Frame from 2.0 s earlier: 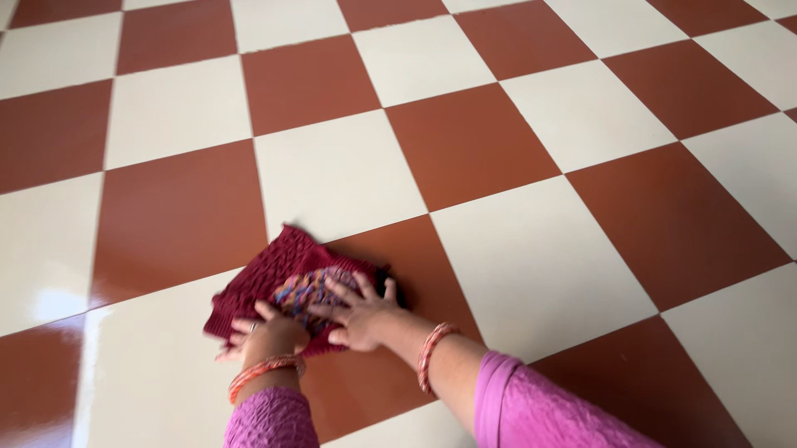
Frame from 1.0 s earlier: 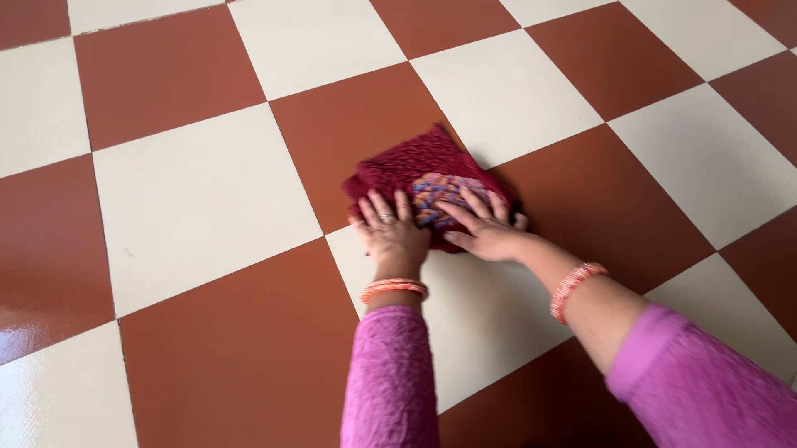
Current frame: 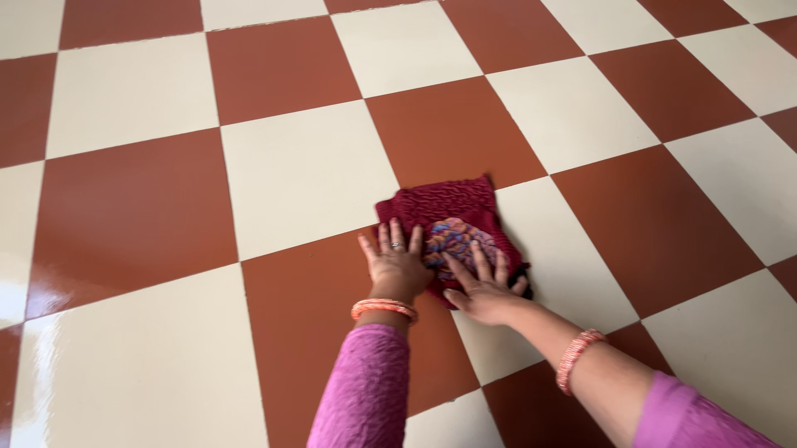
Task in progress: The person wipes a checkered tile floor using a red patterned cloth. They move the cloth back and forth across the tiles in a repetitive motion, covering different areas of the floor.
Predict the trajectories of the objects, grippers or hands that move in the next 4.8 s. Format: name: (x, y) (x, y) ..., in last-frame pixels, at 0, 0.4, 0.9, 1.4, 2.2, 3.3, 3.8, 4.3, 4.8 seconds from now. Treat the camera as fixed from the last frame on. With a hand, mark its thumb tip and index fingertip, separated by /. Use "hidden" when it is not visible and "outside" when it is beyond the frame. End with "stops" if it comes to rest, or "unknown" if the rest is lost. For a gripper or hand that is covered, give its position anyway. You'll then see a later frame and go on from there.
red patterned knitted cloth: (452, 233) (379, 237) (314, 287) (305, 254) (473, 227) (424, 248) (301, 299) (258, 317) (260, 304)
left hand: (434, 270)/(417, 225) (369, 282)/(347, 237) (305, 347)/(282, 299) (309, 326)/(292, 279) (466, 262)/(444, 220) (405, 284)/(392, 236) (285, 347)/(263, 298) (252, 380)/(217, 330) (265, 358)/(219, 311)
right hand: (446, 296)/(449, 257) (381, 302)/(379, 263) (328, 355)/(314, 320) (330, 313)/(318, 277) (483, 285)/(484, 251) (413, 312)/(418, 271) (302, 370)/(296, 326) (251, 389)/(249, 345) (271, 370)/(262, 329)

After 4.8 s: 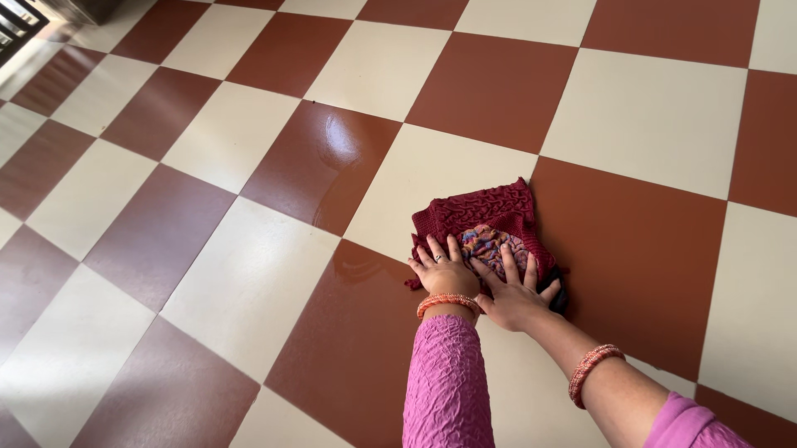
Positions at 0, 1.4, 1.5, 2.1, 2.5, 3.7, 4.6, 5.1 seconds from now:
red patterned knitted cloth: (483, 240) (468, 210) (467, 210) (442, 231) (415, 248) (502, 214) (526, 239) (478, 222)
left hand: (476, 287)/(450, 235) (467, 249)/(430, 212) (467, 247)/(429, 212) (443, 271)/(404, 232) (416, 295)/(377, 255) (512, 252)/(467, 209) (515, 279)/(495, 228) (467, 263)/(439, 214)
right hand: (477, 299)/(477, 262) (464, 266)/(463, 232) (464, 267)/(462, 233) (443, 293)/(437, 258) (419, 314)/(409, 280) (513, 273)/(509, 236) (516, 300)/(522, 264) (475, 285)/(473, 245)

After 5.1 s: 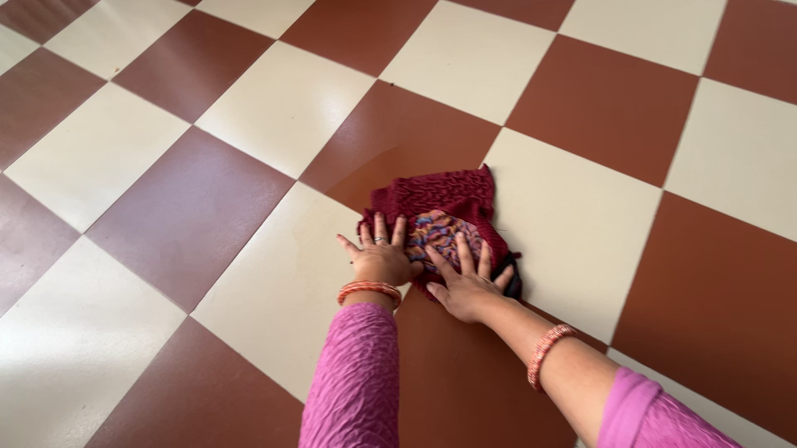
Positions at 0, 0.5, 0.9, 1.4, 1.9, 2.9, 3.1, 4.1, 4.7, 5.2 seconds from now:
red patterned knitted cloth: (437, 228) (385, 242) (365, 282) (376, 275) (463, 228) (594, 251) (566, 256) (443, 222) (376, 263) (382, 273)
left hand: (424, 266)/(401, 217) (382, 287)/(347, 245) (374, 335)/(345, 306) (388, 327)/(357, 295) (468, 270)/(429, 229) (578, 293)/(562, 233) (551, 294)/(537, 238) (431, 260)/(406, 214) (370, 307)/(333, 268) (380, 322)/(338, 277)
right hand: (430, 287)/(431, 249) (390, 307)/(382, 269) (376, 349)/(363, 313) (397, 340)/(388, 303) (471, 288)/(469, 252) (578, 314)/(590, 275) (546, 317)/(559, 279) (441, 283)/(440, 245) (384, 325)/(373, 290) (404, 333)/(390, 295)

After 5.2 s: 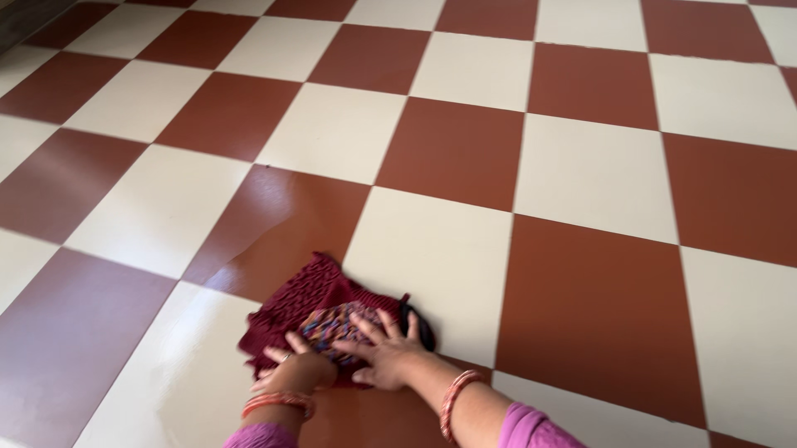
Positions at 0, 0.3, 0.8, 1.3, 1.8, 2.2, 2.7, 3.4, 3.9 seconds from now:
red patterned knitted cloth: (329, 321) (371, 293) (479, 245) (587, 280) (577, 300) (497, 277) (498, 279) (582, 294) (582, 304)
left hand: (334, 372)/(287, 331) (374, 338)/(331, 297) (482, 287)/(448, 243) (588, 333)/(553, 271) (569, 346)/(546, 279) (500, 322)/(463, 272) (503, 322)/(463, 272) (579, 339)/(547, 282) (562, 347)/(549, 290)
right hand: (353, 380)/(338, 342) (389, 351)/(378, 314) (493, 307)/(489, 268) (588, 355)/(594, 311) (557, 370)/(567, 327) (497, 346)/(493, 306) (505, 344)/(500, 303) (575, 361)/(581, 320) (560, 367)/(572, 326)

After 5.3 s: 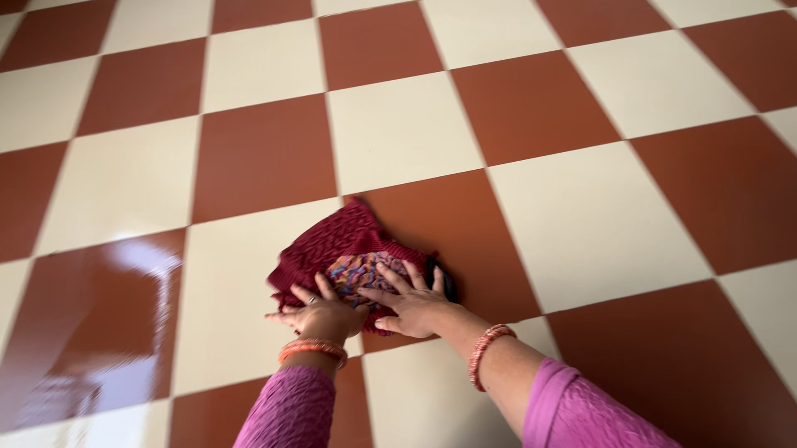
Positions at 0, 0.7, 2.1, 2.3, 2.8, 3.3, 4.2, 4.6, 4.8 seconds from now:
red patterned knitted cloth: (354, 264) (459, 228) (447, 238) (412, 252) (355, 293) (415, 256) (561, 223) stops
left hand: (373, 307)/(322, 276) (467, 273)/(425, 229) (441, 289)/(411, 248) (405, 301)/(375, 264) (354, 338)/(317, 308) (422, 299)/(383, 267) (556, 273)/(535, 234) (555, 279)/(536, 239) (546, 279)/(526, 239)
right hand: (377, 326)/(364, 291) (474, 288)/(465, 251) (449, 304)/(442, 261) (415, 317)/(407, 275) (370, 352)/(354, 317) (438, 307)/(421, 274) (570, 281)/(569, 239) (569, 292)/(565, 243) (561, 294)/(552, 243)

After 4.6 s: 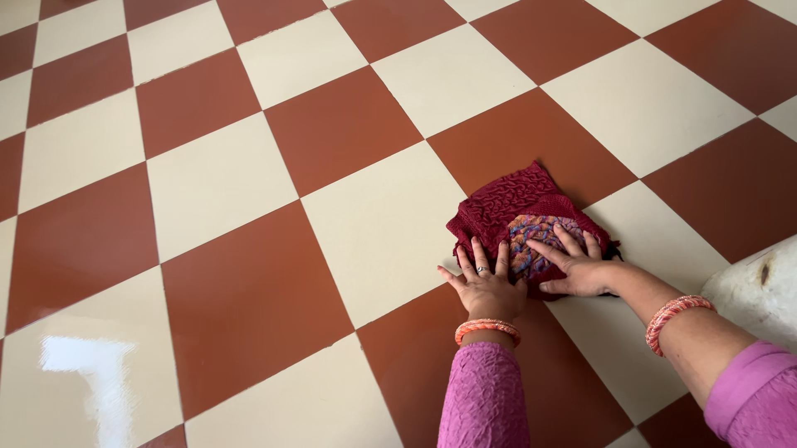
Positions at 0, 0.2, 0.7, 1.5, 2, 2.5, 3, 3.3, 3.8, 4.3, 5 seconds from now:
red patterned knitted cloth: (527, 229) (521, 229) (456, 243) (326, 308) (307, 328) (370, 287) (458, 234) (499, 231) (530, 228) (489, 223) (427, 247)
left hand: (524, 281)/(503, 244) (516, 282)/(494, 245) (451, 292)/(430, 262) (321, 362)/(287, 338) (321, 376)/(274, 360) (391, 325)/(344, 308) (477, 278)/(432, 252) (511, 276)/(473, 243) (537, 281)/(502, 243) (487, 272)/(455, 238) (424, 290)/(391, 262)
right hand: (540, 292)/(531, 245) (532, 294)/(520, 246) (469, 306)/(455, 261) (341, 371)/(321, 332) (339, 388)/(311, 353) (405, 339)/(377, 304) (487, 292)/(465, 254) (522, 290)/(506, 249) (546, 292)/(531, 246) (494, 288)/(487, 240) (434, 308)/(422, 266)

